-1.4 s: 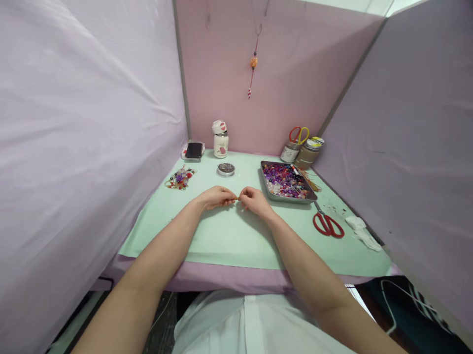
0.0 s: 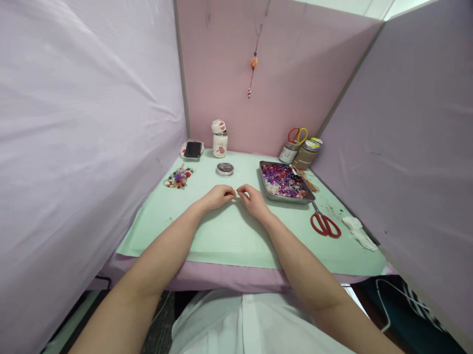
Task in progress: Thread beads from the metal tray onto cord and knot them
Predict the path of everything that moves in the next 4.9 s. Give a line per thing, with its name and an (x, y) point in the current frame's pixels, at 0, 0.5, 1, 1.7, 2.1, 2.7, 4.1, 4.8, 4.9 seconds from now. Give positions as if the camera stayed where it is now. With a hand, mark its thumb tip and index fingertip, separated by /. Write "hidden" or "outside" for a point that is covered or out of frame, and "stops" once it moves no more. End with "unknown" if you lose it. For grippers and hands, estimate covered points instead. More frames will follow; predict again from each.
left hand: (234, 196)/(236, 199) (236, 192)/(238, 194) (238, 192)/(241, 190) (236, 192)/(238, 192) (238, 190)/(237, 191) stops
right hand: (240, 193)/(238, 194) (239, 192)/(241, 196) (239, 192)/(241, 196) (239, 191)/(241, 195) (241, 190)/(240, 193) (241, 190)/(241, 193) (238, 193)/(238, 193) (235, 197)/(228, 198) (232, 198)/(229, 200)

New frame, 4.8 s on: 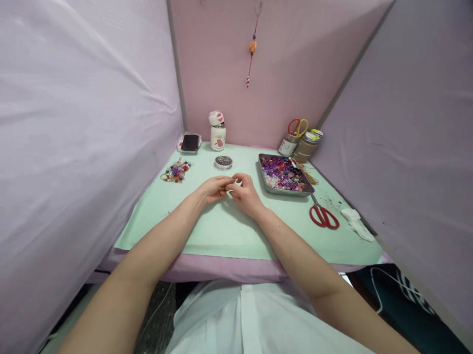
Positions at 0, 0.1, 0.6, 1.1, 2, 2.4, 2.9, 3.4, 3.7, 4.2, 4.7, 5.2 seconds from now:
thin cord with small beads: (232, 183) (232, 183) (230, 184) (234, 181) (237, 183) (239, 184) (243, 190) (241, 185) (239, 185) (238, 181) (236, 182) (236, 178)
left hand: (235, 181)/(235, 181) (235, 182)/(235, 182) (235, 181)/(234, 182) (235, 178)/(232, 177) (237, 182)/(237, 182) (240, 186)/(240, 187) (242, 193)/(242, 192) (240, 187)/(241, 186) (239, 183)/(239, 182) (240, 183)/(240, 182) (239, 181)/(240, 180) (234, 176)/(235, 175)
right hand: (234, 191)/(226, 191) (230, 191)/(227, 193) (230, 194)/(229, 195) (235, 189)/(234, 191) (238, 181)/(240, 187) (239, 181)/(240, 181) (250, 173)/(253, 174) (240, 182)/(242, 187) (247, 176)/(246, 177) (240, 180)/(242, 181) (238, 183)/(240, 185) (238, 184)/(238, 187)

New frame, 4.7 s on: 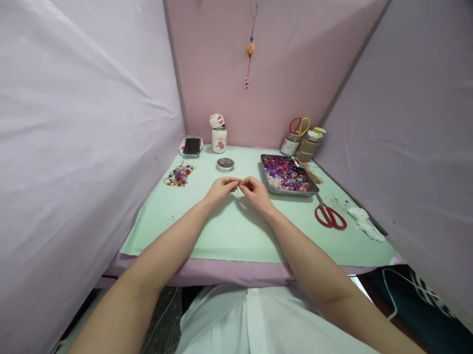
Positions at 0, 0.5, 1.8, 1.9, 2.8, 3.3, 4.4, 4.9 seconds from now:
left hand: (241, 183)/(242, 182) (236, 178)/(237, 177) (239, 185)/(239, 184) (238, 184)/(238, 183) (236, 186)/(237, 188) (235, 185)/(231, 185) (233, 181)/(233, 180) (232, 186)/(233, 179)
right hand: (241, 185)/(242, 187) (241, 186)/(241, 189) (249, 180)/(250, 183) (252, 178)/(253, 182) (248, 182)/(249, 183) (251, 180)/(252, 183) (242, 187)/(241, 190) (244, 186)/(243, 188)

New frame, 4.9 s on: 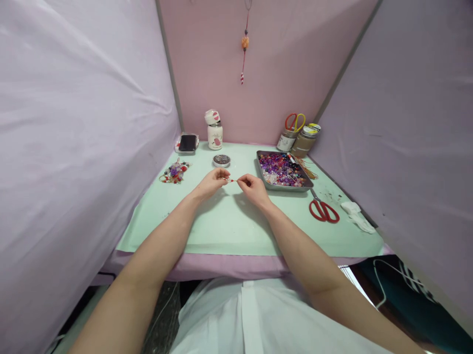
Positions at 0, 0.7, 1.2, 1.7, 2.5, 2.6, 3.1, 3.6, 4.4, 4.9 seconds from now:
left hand: (228, 182)/(229, 175) (225, 184)/(232, 174) (233, 181)/(235, 180) (231, 184)/(235, 184) (235, 184)/(233, 186) (234, 183)/(232, 185) (232, 181)/(228, 183) (232, 185)/(233, 187) (234, 182)/(236, 184) (237, 184)/(238, 185)

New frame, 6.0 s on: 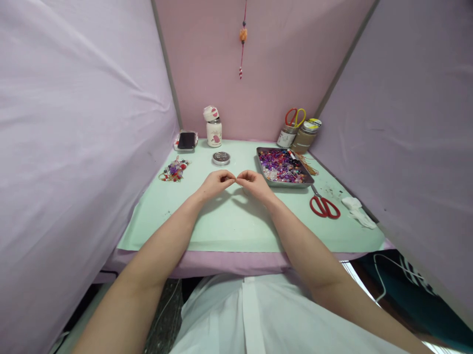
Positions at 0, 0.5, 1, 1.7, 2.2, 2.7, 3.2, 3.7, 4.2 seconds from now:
right hand: (237, 180)/(239, 180) (237, 180)/(240, 182) (236, 180)/(240, 183) (238, 178)/(239, 180) (239, 178)/(239, 179) (240, 179)/(238, 179) (239, 179)/(239, 182) (238, 185)/(229, 181) (230, 187)/(226, 190)

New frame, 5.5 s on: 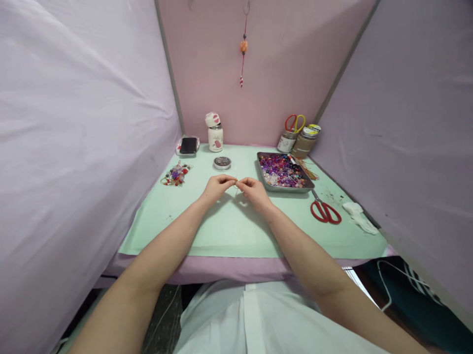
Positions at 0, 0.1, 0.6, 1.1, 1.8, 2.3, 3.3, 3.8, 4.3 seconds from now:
left hand: (237, 182)/(237, 181) (237, 183)/(238, 182) (238, 186)/(240, 188) (240, 190)/(241, 190) (237, 182)/(238, 182) (239, 183)/(240, 182) (237, 181)/(238, 180) stops
right hand: (236, 183)/(239, 186) (236, 183)/(240, 184) (237, 183)/(239, 183) (249, 174)/(251, 174) (244, 178)/(244, 179) (242, 176)/(242, 179) (238, 183)/(240, 184) (238, 183)/(240, 186) (240, 182)/(239, 181)

